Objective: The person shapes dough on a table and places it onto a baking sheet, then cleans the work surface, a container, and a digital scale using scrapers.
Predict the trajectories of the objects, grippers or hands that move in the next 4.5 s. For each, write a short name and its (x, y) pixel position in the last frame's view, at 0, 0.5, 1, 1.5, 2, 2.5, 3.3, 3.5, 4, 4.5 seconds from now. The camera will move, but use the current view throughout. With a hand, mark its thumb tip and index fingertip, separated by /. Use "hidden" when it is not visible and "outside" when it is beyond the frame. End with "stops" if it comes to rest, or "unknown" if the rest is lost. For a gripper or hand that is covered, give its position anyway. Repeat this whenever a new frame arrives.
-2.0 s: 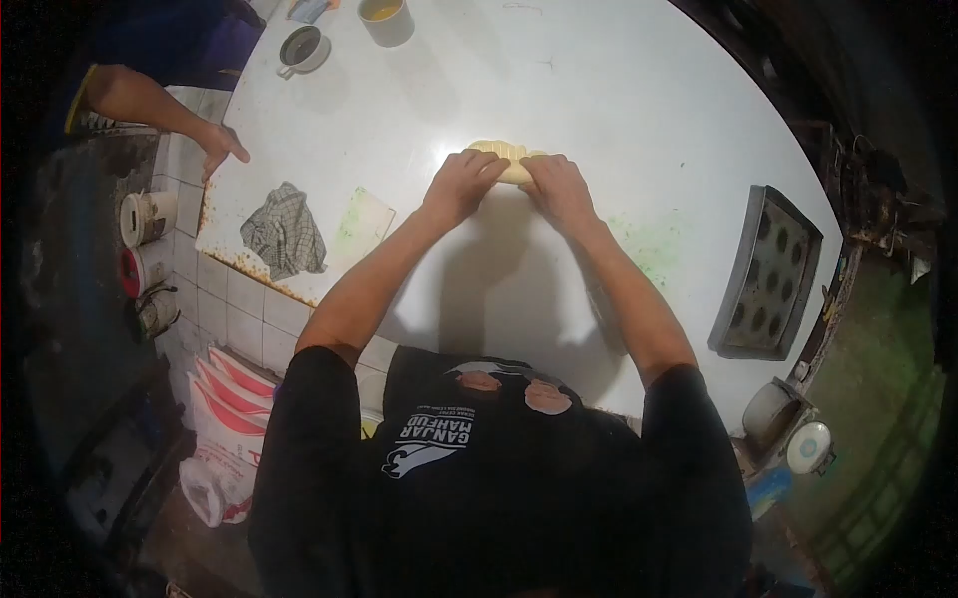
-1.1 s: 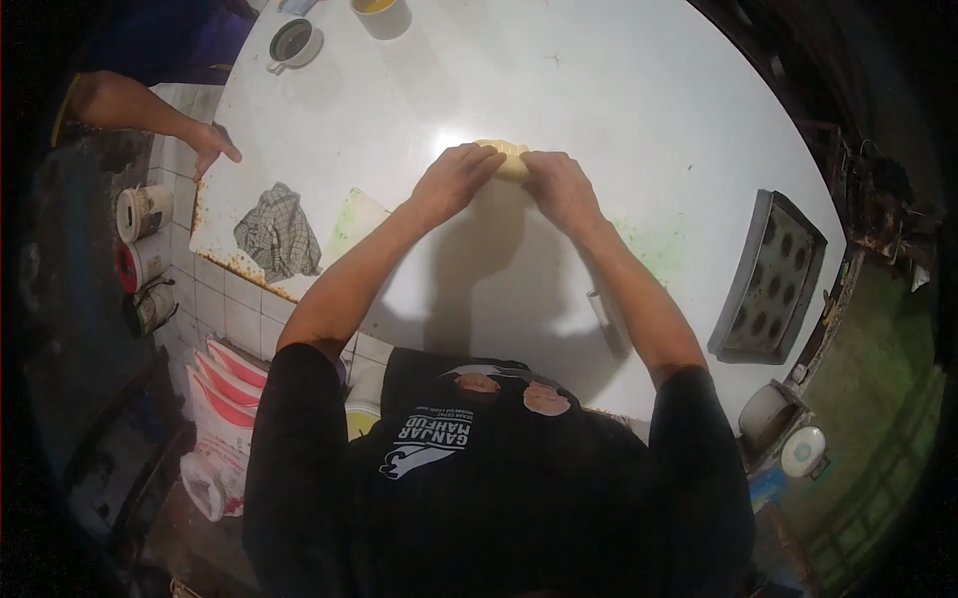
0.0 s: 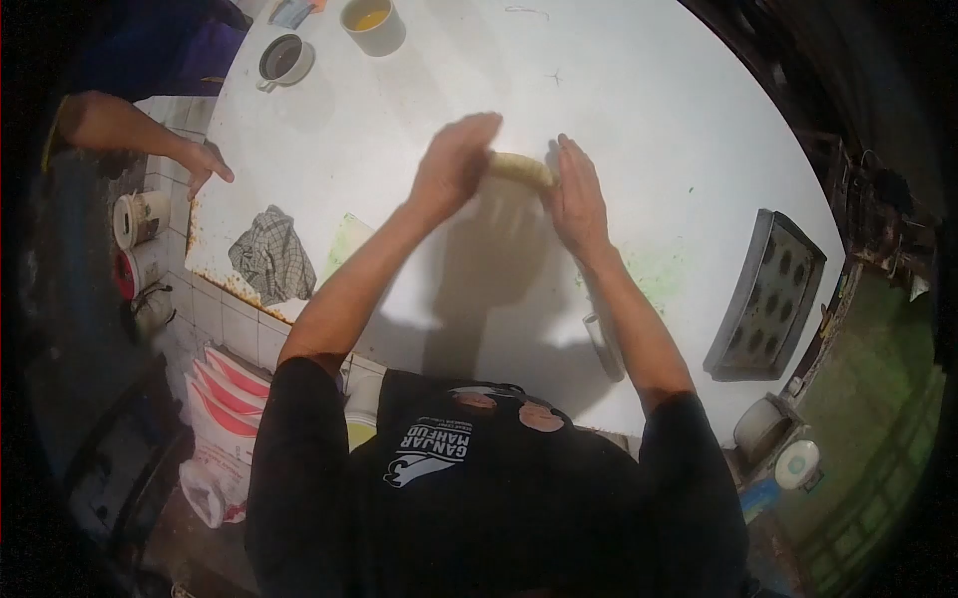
pale yellow dough roll: (518, 169) (519, 169) (521, 172) (522, 171) (530, 173) (535, 175) (520, 177) (514, 180) (639, 331) (792, 349)
left hand: (485, 151)/(490, 120) (505, 187)/(520, 153) (462, 162)/(441, 105) (475, 180)/(490, 140) (465, 170)/(485, 145) (478, 202)/(488, 146) (493, 192)/(513, 159) (491, 162)/(505, 143) (640, 335)/(642, 315) (795, 345)/(806, 343)
right hand: (548, 182)/(562, 149) (532, 189)/(532, 155) (602, 178)/(643, 137) (566, 199)/(566, 162) (581, 201)/(584, 163) (590, 205)/(594, 172) (530, 201)/(537, 158) (538, 197)/(535, 176) (653, 362)/(636, 349) (787, 367)/(798, 357)

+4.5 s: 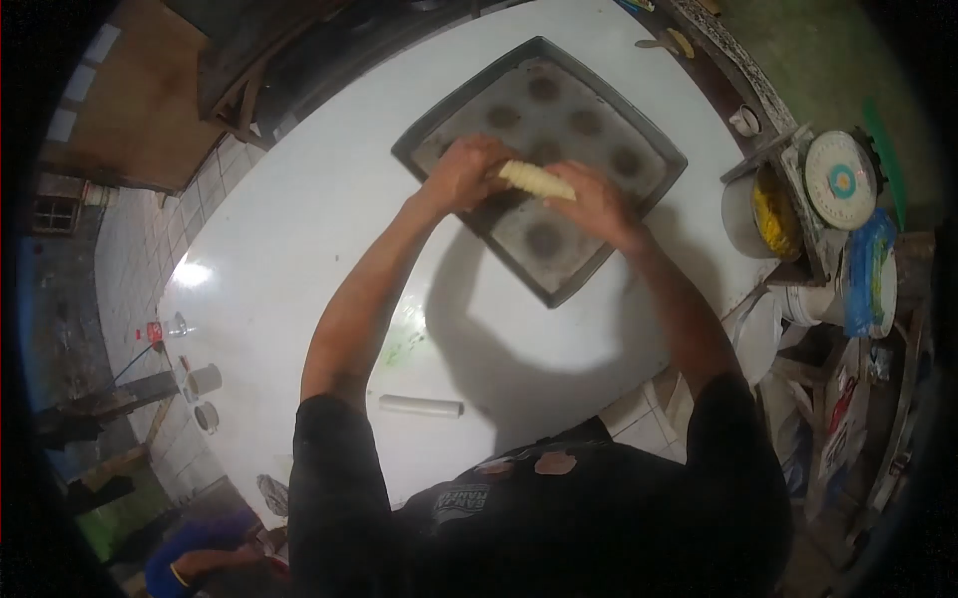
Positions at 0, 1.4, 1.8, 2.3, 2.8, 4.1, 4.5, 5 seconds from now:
pale yellow dough roll: (533, 179) (548, 142) stops
white pipe rolling pin: (421, 405) (421, 405) (421, 405) (444, 432) (427, 421) (365, 457) (370, 451) (351, 478)
white dough scraper: (296, 470) (296, 470) (296, 470) (296, 470) (294, 467) (423, 411) (587, 340) (436, 337)
left hand: (506, 183)/(516, 156) (332, 367)/(270, 370) (427, 493)/(397, 488) (429, 547)/(407, 546) (319, 495)/(290, 500) (369, 487)/(335, 462) (366, 467)/(363, 453) (354, 492)/(338, 481)
right hand: (551, 200)/(550, 171) (617, 295)/(611, 262) (467, 458)/(455, 441) (463, 454)/(442, 449) (439, 449)/(420, 438) (410, 442)/(419, 417) (578, 347)/(588, 339) (419, 349)/(436, 341)

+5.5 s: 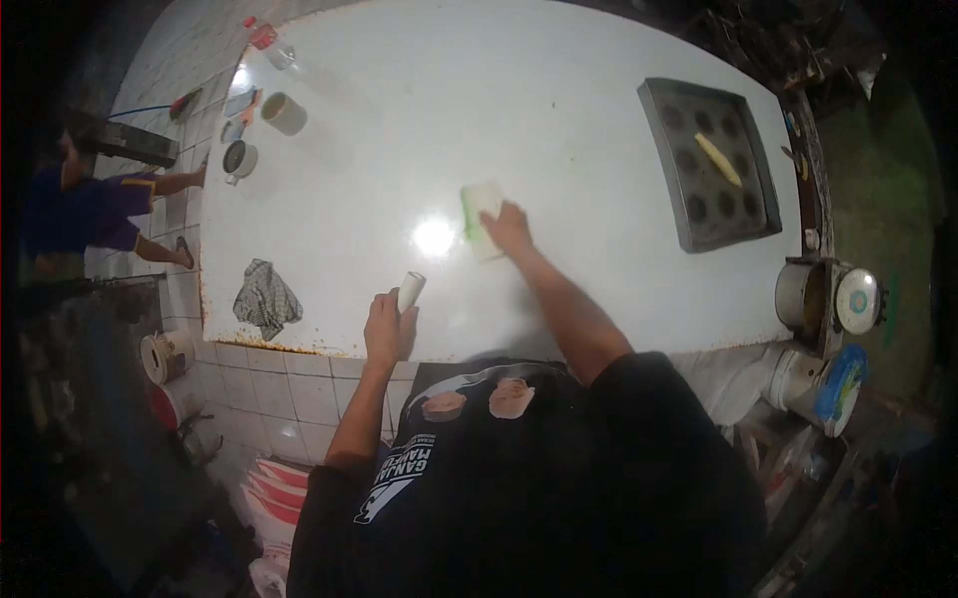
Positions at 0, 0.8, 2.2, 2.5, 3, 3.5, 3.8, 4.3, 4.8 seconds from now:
white pipe rolling pin: (404, 299) (341, 349) (252, 491) (221, 463) (182, 414) (154, 359) (153, 355) (155, 332) (199, 384)
white dough scraper: (484, 220) (474, 209) (200, 358) (129, 301) (210, 269) (201, 251) (217, 262) (186, 306) (304, 414)
left hand: (410, 310)/(397, 290) (352, 354)/(335, 341) (253, 484)/(247, 487) (224, 458)/(220, 461) (185, 409)/(187, 411) (154, 351)/(155, 349) (155, 348)/(155, 344) (155, 323)/(163, 323) (198, 370)/(211, 368)
right hand: (478, 217)/(500, 210) (470, 206)/(476, 197) (185, 368)/(191, 364) (114, 316)/(118, 311) (196, 266)/(205, 271) (194, 263)/(189, 256) (212, 275)/(208, 269) (176, 322)/(183, 302) (294, 427)/(298, 412)

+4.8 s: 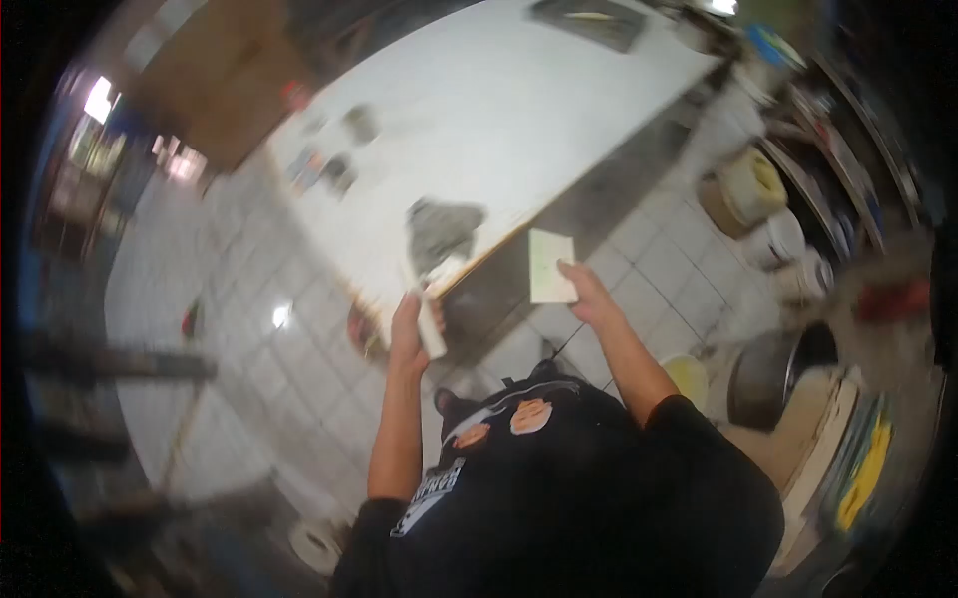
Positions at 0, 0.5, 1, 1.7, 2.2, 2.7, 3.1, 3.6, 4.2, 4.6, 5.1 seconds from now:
white pipe rolling pin: (424, 315) (576, 154) (741, 106) (807, 120) (875, 128) hidden hidden hidden hidden hidden hidden
white dough scraper: (552, 266) (695, 261) (752, 285) (833, 219) (858, 215) (877, 226) (879, 247) (868, 204) (814, 121) (785, 123) (725, 85)
left hand: (415, 293)/(430, 285) (585, 141)/(579, 153) (745, 96)/(747, 111) (808, 115)/(807, 122) (876, 133)/(876, 129) unknown
right hand: (559, 262)/(548, 259) (705, 258)/(697, 256) (743, 288)/(757, 289) (827, 222)/(834, 222) (862, 219)/(857, 219) (880, 228)/(878, 232) (880, 246)/(878, 253) (872, 210)/(868, 207) (820, 125)/(813, 126) (795, 125)/(789, 126) (738, 94)/(729, 100)

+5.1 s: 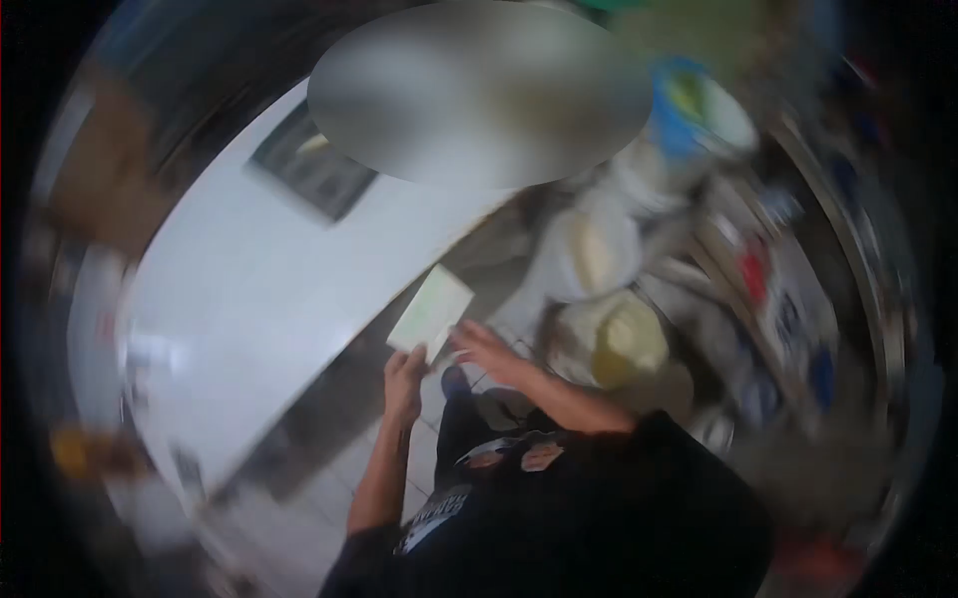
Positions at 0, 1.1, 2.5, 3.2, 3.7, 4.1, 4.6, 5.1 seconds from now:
white dough scraper: (430, 314) (724, 412) (404, 342) (336, 439) (285, 496) (264, 519) (265, 546) (260, 543)
red dough scraper: (753, 277) (760, 283) (383, 385) (350, 473) (267, 545) (247, 556) (250, 572) (267, 570)
left hand: (421, 347)/(428, 351) (749, 314)/(772, 293) (375, 396)/(375, 386) (350, 478)/(348, 468) (289, 540)/(271, 530) (257, 559)/(246, 547) (255, 568)/(247, 549) (270, 557)/(267, 548)
right hand: (456, 332)/(452, 330) (732, 424)/(725, 416) (426, 352)/(424, 345) (354, 442)/(348, 437) (275, 494)/(283, 488) (258, 523)/(257, 513) (277, 542)/(268, 542) (268, 537)/(259, 539)

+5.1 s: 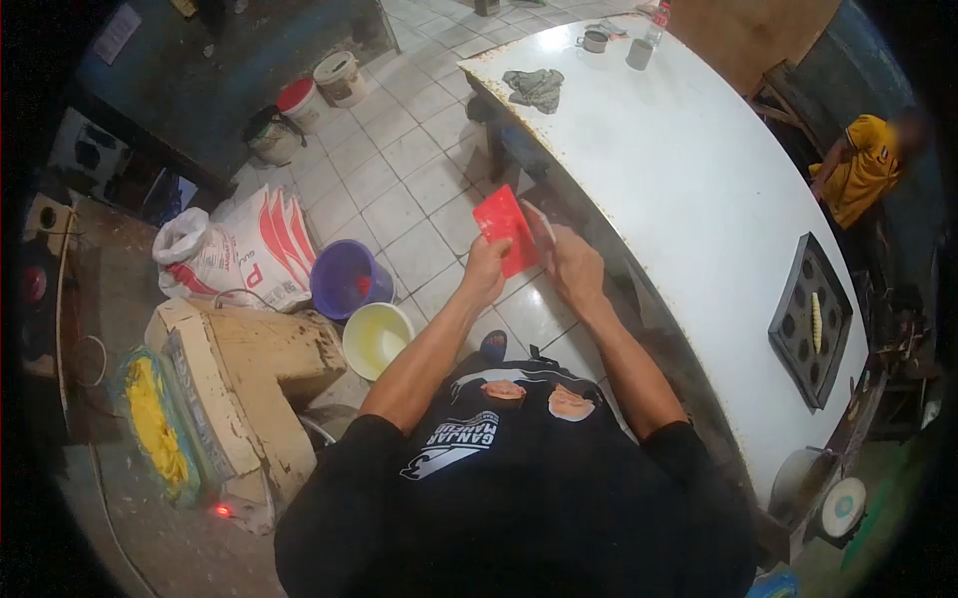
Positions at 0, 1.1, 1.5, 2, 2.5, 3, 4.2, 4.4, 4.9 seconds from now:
white dough scraper: (539, 229) (587, 244) (652, 393) (661, 452) (547, 524) (471, 549) outside outside outside
red dough scraper: (506, 230) (545, 219) (657, 266) (687, 133) (721, 261) (736, 391) hidden hidden hidden
left hand: (507, 228)/(514, 223) (536, 251)/(550, 232) (630, 264)/(634, 250) (669, 130)/(666, 116) (715, 241)/(703, 216) (679, 525)/(693, 513) outside outside outside
right hand: (551, 246)/(547, 230) (589, 253)/(592, 245) (655, 393)/(653, 395) (668, 455)/(663, 457) (554, 527)/(538, 529) (468, 547)/(467, 547) outside outside outside

